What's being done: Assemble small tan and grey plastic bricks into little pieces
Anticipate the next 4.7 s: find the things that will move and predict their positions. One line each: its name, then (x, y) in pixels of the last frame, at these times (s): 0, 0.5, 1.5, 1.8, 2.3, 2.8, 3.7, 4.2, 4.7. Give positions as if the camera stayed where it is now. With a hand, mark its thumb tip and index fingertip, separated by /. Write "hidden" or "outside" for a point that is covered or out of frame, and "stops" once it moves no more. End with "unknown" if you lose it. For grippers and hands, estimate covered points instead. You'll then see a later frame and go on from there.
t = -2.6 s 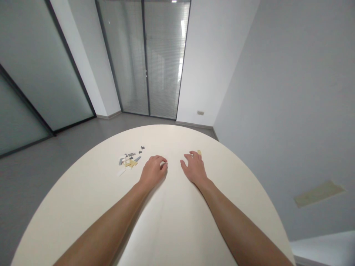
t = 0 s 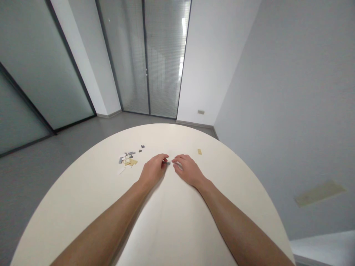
right hand: (175, 165)/(172, 162) (173, 166)/(172, 163) (172, 165)/(174, 165) (172, 166)/(172, 160) (172, 168)/(171, 160) (172, 168)/(171, 160) (174, 164)/(172, 161) (177, 162)/(173, 160) (176, 161)/(174, 154)

